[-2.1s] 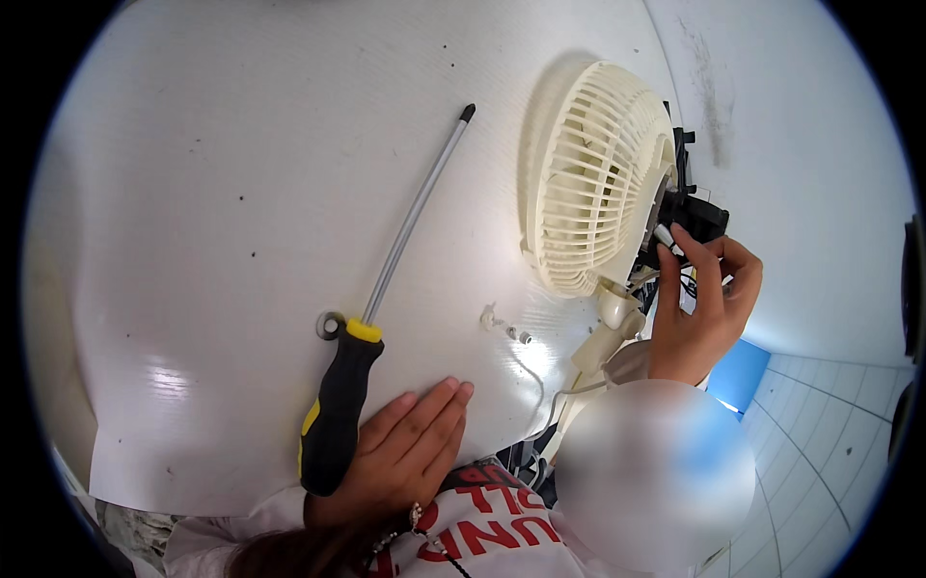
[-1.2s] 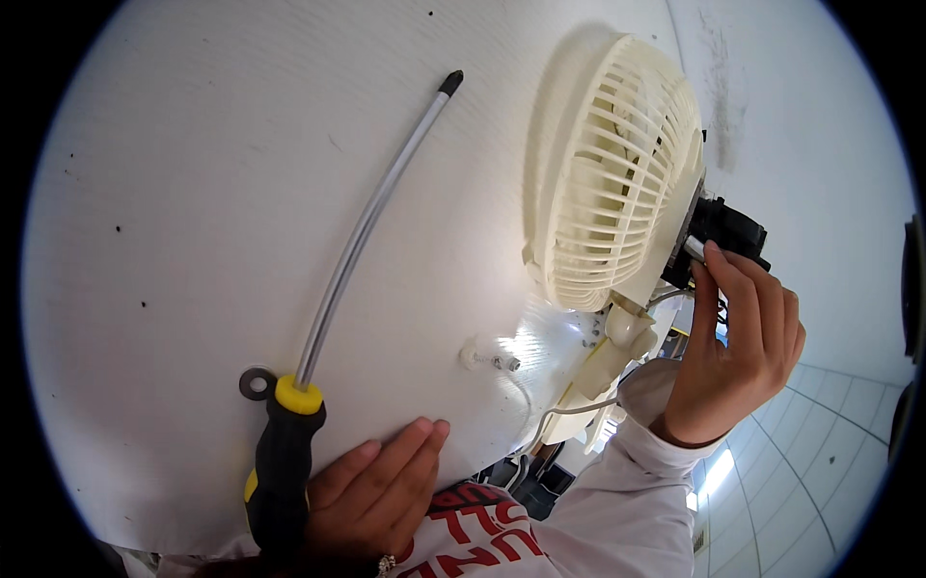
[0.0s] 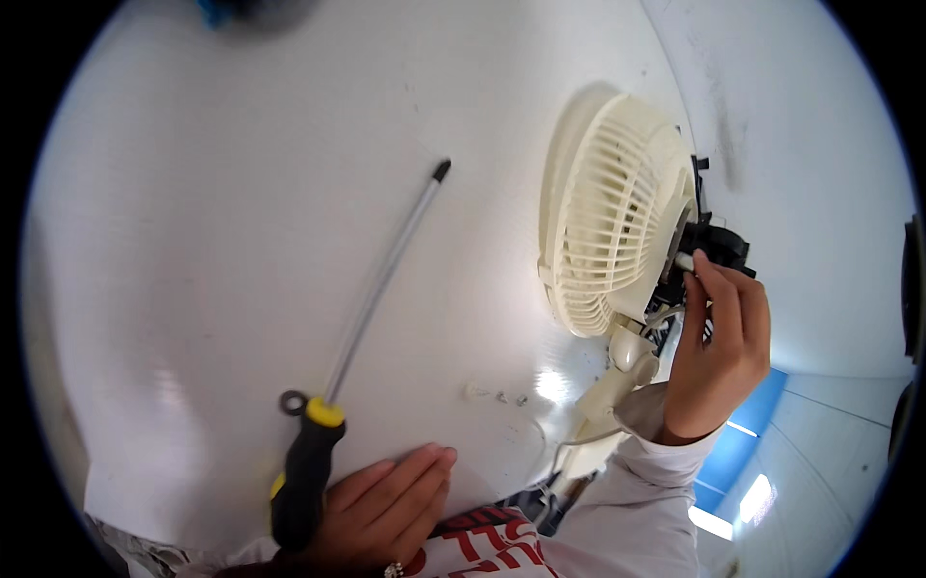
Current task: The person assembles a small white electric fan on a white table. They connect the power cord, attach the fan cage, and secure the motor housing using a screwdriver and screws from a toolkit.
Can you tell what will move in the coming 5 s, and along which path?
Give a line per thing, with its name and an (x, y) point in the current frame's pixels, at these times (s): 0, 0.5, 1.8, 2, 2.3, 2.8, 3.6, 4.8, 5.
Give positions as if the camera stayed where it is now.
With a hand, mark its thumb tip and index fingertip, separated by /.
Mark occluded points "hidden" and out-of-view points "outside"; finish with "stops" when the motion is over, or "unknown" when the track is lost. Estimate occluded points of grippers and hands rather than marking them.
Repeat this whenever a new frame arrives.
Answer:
small silver socket: (686, 262) (674, 250) (682, 262) (684, 271) (680, 265) (688, 284) (685, 276) stops
left hand: (424, 505)/(432, 480) (423, 503)/(463, 481) (534, 244)/(611, 121) (551, 242)/(635, 138) (596, 254)/(675, 144) (590, 279)/(657, 148) (583, 285)/(657, 152) stops
right hand: (697, 270)/(705, 249) (674, 279)/(682, 255) (690, 276)/(691, 264) (690, 282)/(695, 274) (688, 282)/(697, 272) (682, 293)/(706, 282) (682, 280)/(704, 279) (689, 284)/(704, 277) (685, 279)/(702, 271)

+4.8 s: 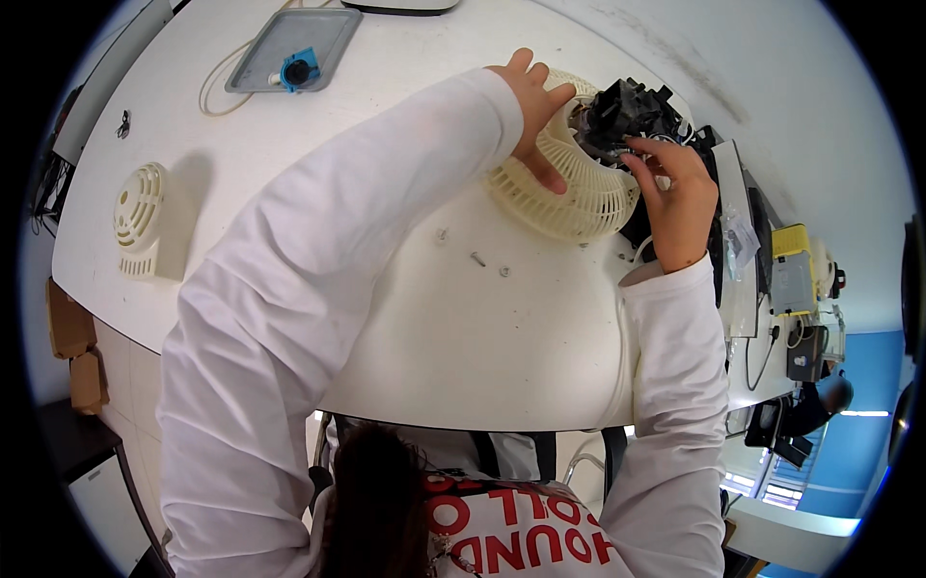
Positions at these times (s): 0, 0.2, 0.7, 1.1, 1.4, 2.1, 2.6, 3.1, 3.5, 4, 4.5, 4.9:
small silver socket: (621, 152) (617, 151) (620, 149) (625, 149) (619, 146) (614, 142) (618, 146) (731, 204) (689, 218) hidden hidden hidden
left hand: (542, 198)/(557, 90) (539, 198)/(556, 89) (539, 198)/(556, 90) (544, 202)/(556, 90) (543, 200)/(551, 92) (538, 198)/(546, 90) (530, 195)/(545, 85) (522, 190)/(540, 78) (517, 191)/(536, 77) (522, 193)/(536, 78) (527, 192)/(545, 83) (537, 194)/(548, 86)
right hand: (629, 158)/(637, 144) (625, 156)/(631, 140) (629, 156)/(631, 141) (622, 156)/(633, 150) (613, 151)/(630, 150) (604, 155)/(622, 136) (601, 148)/(621, 148) (719, 213)/(720, 208) (686, 219)/(690, 215) (700, 208)/(693, 194) (662, 192)/(666, 173) (629, 150)/(637, 137)

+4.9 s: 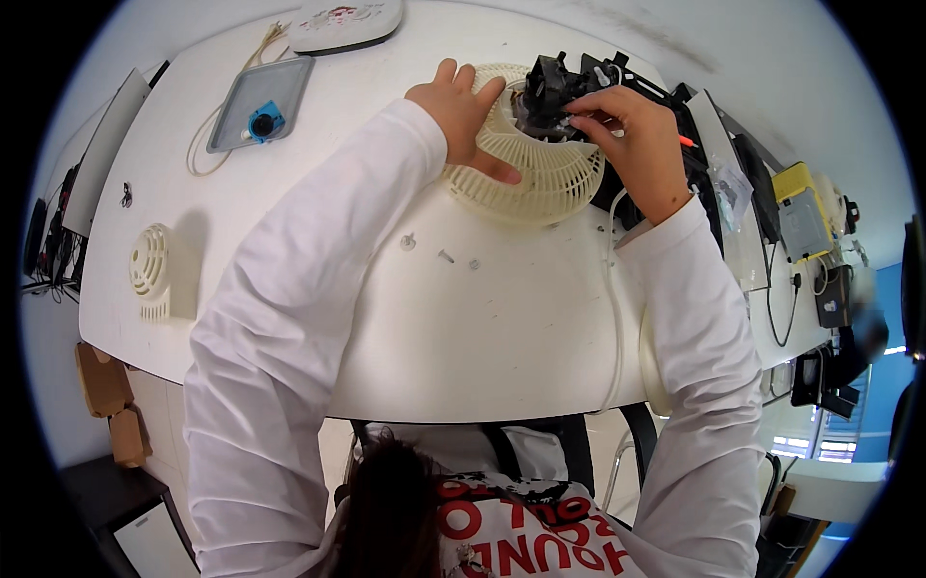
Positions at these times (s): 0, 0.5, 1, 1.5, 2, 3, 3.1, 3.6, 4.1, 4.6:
left hand: (501, 186)/(492, 82) (501, 185)/(490, 82) (503, 185)/(491, 82) (512, 187)/(492, 86) (514, 179)/(493, 83) (524, 187)/(496, 87) (523, 187)/(496, 87) (527, 186)/(497, 89) (523, 188)/(493, 92) (515, 187)/(488, 89)

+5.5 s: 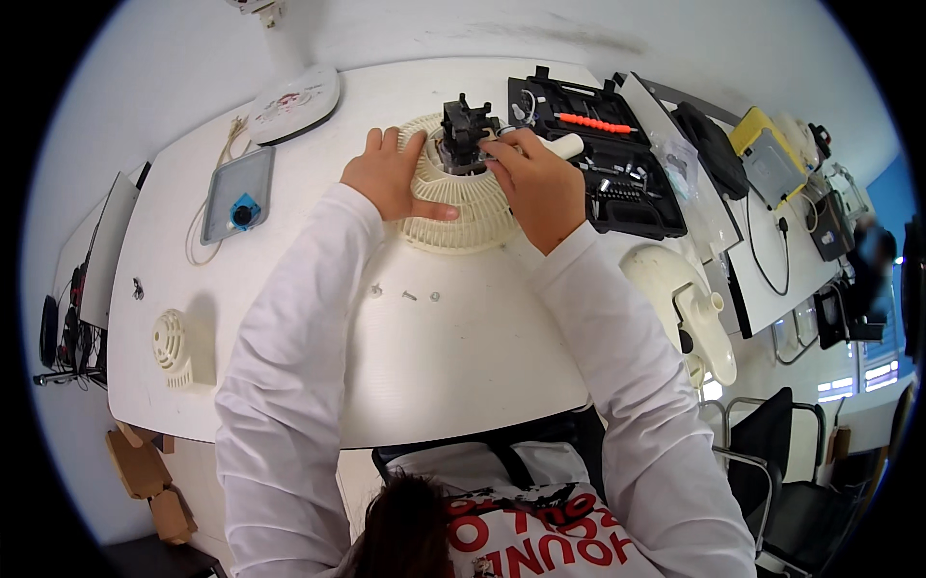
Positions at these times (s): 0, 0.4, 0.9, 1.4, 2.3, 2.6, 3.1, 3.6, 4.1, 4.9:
small silver socket: hidden hidden hidden (604, 186) (603, 172) (605, 165) (607, 192) (609, 178) (598, 169) (558, 157)
right hand: (497, 165)/(490, 151) (511, 161)/(510, 146) (648, 135)/(636, 129) (621, 184)/(607, 174) (613, 178)/(605, 165) (615, 170)/(608, 160) (617, 194)/(611, 184) (618, 183)/(610, 171) (609, 174)/(607, 161) (565, 172)/(553, 161)

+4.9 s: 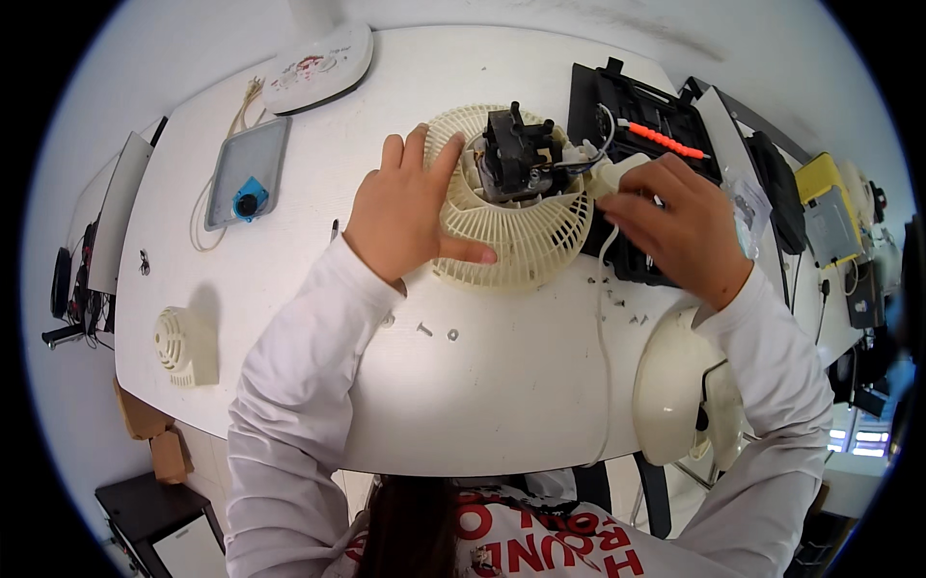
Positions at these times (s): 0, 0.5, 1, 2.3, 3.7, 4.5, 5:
small silver socket: (625, 189) (590, 178) hidden (564, 164) (576, 160) (582, 167) (621, 224)
left hand: (483, 260)/(456, 136) (493, 294)/(452, 153) (480, 277)/(460, 144) (497, 251)/(465, 136) (511, 247)/(470, 145) (514, 247)/(472, 149) (509, 252)/(470, 137)
right hand: (631, 217)/(620, 203) (602, 192)/(592, 174) (585, 194)/(580, 170) (554, 177)/(554, 165) (564, 170)/(572, 159) (583, 175)/(587, 159) (620, 214)/(626, 194)

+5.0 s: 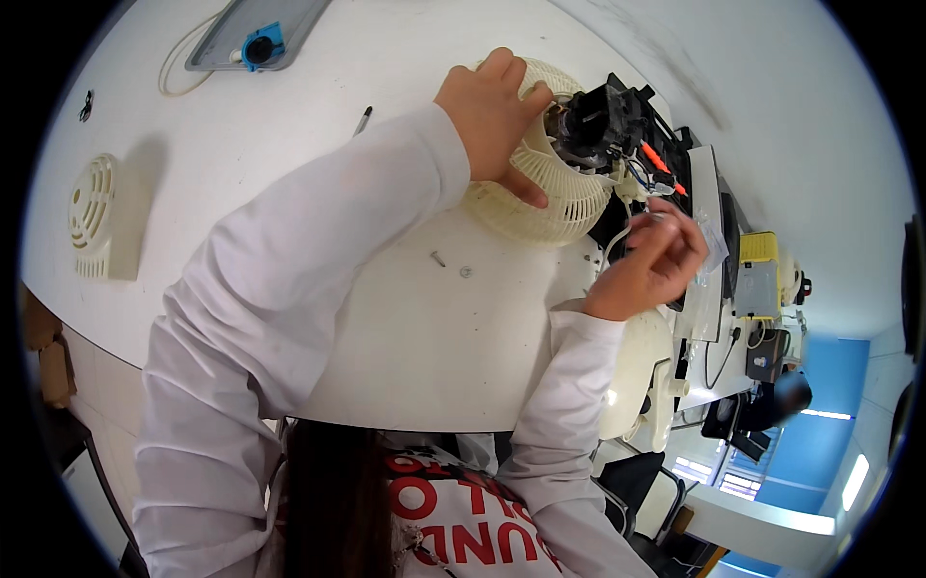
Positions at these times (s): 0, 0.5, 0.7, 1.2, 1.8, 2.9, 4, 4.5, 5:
small silver socket: (653, 218) hidden hidden hidden hidden (729, 235) hidden hidden hidden
orange flexible screwdriver extension: (661, 166) (661, 166) (661, 166) (661, 166) (661, 166) (661, 166) (647, 167) (700, 124) (696, 160)
left hand: (529, 206)/(532, 88) (523, 203)/(528, 86) (525, 206)/(524, 91) (520, 203)/(530, 86) (517, 204)/(527, 84) (504, 202)/(518, 81) (499, 201)/(524, 82) (505, 205)/(523, 83) (512, 207)/(525, 83)
right hand: (655, 210)/(664, 197) (594, 189)/(598, 160) (595, 188)/(597, 160) (601, 194)/(596, 165) (583, 164)/(596, 158) (713, 239)/(726, 227) (648, 170)/(649, 158) (714, 136)/(716, 112) (706, 173)/(715, 139)

